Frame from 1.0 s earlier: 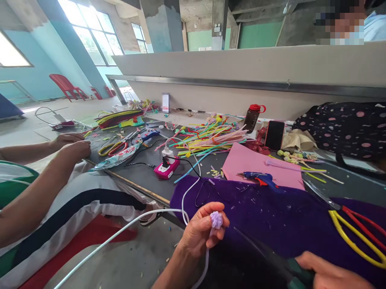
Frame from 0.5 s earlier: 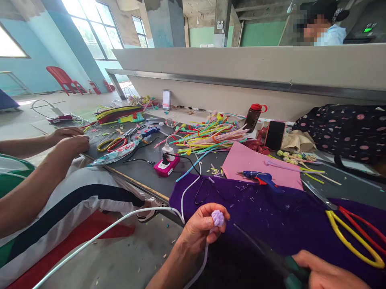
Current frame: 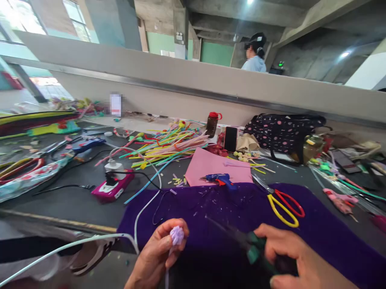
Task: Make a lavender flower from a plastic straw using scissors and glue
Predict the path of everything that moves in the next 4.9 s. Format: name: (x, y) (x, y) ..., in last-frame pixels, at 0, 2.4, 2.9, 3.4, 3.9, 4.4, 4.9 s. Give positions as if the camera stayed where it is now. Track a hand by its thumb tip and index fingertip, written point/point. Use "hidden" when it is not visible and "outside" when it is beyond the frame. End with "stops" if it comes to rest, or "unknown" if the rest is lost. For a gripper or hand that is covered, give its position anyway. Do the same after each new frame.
lavender pipe-cleaner flower with stem: (177, 235) (185, 234) (197, 233) (203, 242) (204, 225) (214, 212) (253, 250)
dark green-handled scissors: (250, 243) (293, 192) stops
left hand: (175, 237)/(182, 226) (178, 238)/(188, 223) (191, 236)/(201, 207) (196, 245)/(206, 214) (200, 238)/(193, 211) (201, 235)/(193, 203) (247, 269)/(251, 250)
right hand: (274, 282)/(274, 271) (253, 220)/(251, 210) (209, 262)/(207, 218) (206, 265)/(201, 229) (216, 242)/(215, 223) (209, 225)/(205, 226) (252, 266)/(247, 276)

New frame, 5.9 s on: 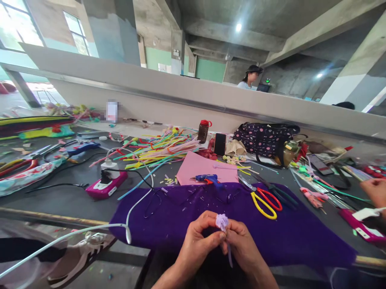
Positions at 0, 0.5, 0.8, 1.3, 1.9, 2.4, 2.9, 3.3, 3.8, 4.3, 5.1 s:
lavender pipe-cleaner flower with stem: (222, 222) (210, 205) (202, 193) (208, 201) (206, 203) (200, 210) (191, 215) (195, 215) (194, 213) (193, 213) (187, 208)
left hand: (225, 235)/(226, 234) (213, 214)/(210, 215) (205, 203)/(201, 205) (207, 211)/(205, 213) (203, 213)/(201, 212) (197, 213)/(201, 216) (189, 218)/(189, 221) (191, 218)/(192, 219) (192, 216)/(192, 218) (189, 215)/(190, 220) (184, 210)/(187, 220)
right hand: (223, 231)/(224, 241) (216, 234)/(215, 245) (219, 255)/(215, 265) (213, 213)/(211, 194) (203, 210)/(203, 197) (198, 218)/(194, 205) (197, 217)/(193, 205) (201, 212)/(196, 208) (198, 208)/(197, 213) (200, 208)/(197, 209) (207, 199)/(205, 205)

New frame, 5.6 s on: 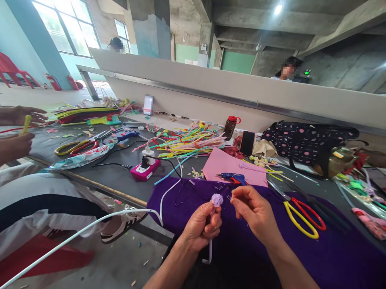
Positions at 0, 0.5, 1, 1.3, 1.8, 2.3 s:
left hand: (212, 202)/(218, 212) (217, 205)/(218, 209) (220, 203)/(220, 201) (220, 204)/(220, 203) (221, 206)/(222, 205) (221, 206)/(224, 206)
right hand: (234, 200)/(233, 198) (235, 201)/(232, 200) (219, 214)/(217, 214) (221, 208)/(220, 216) (222, 210)/(224, 222) (223, 212)/(222, 223)

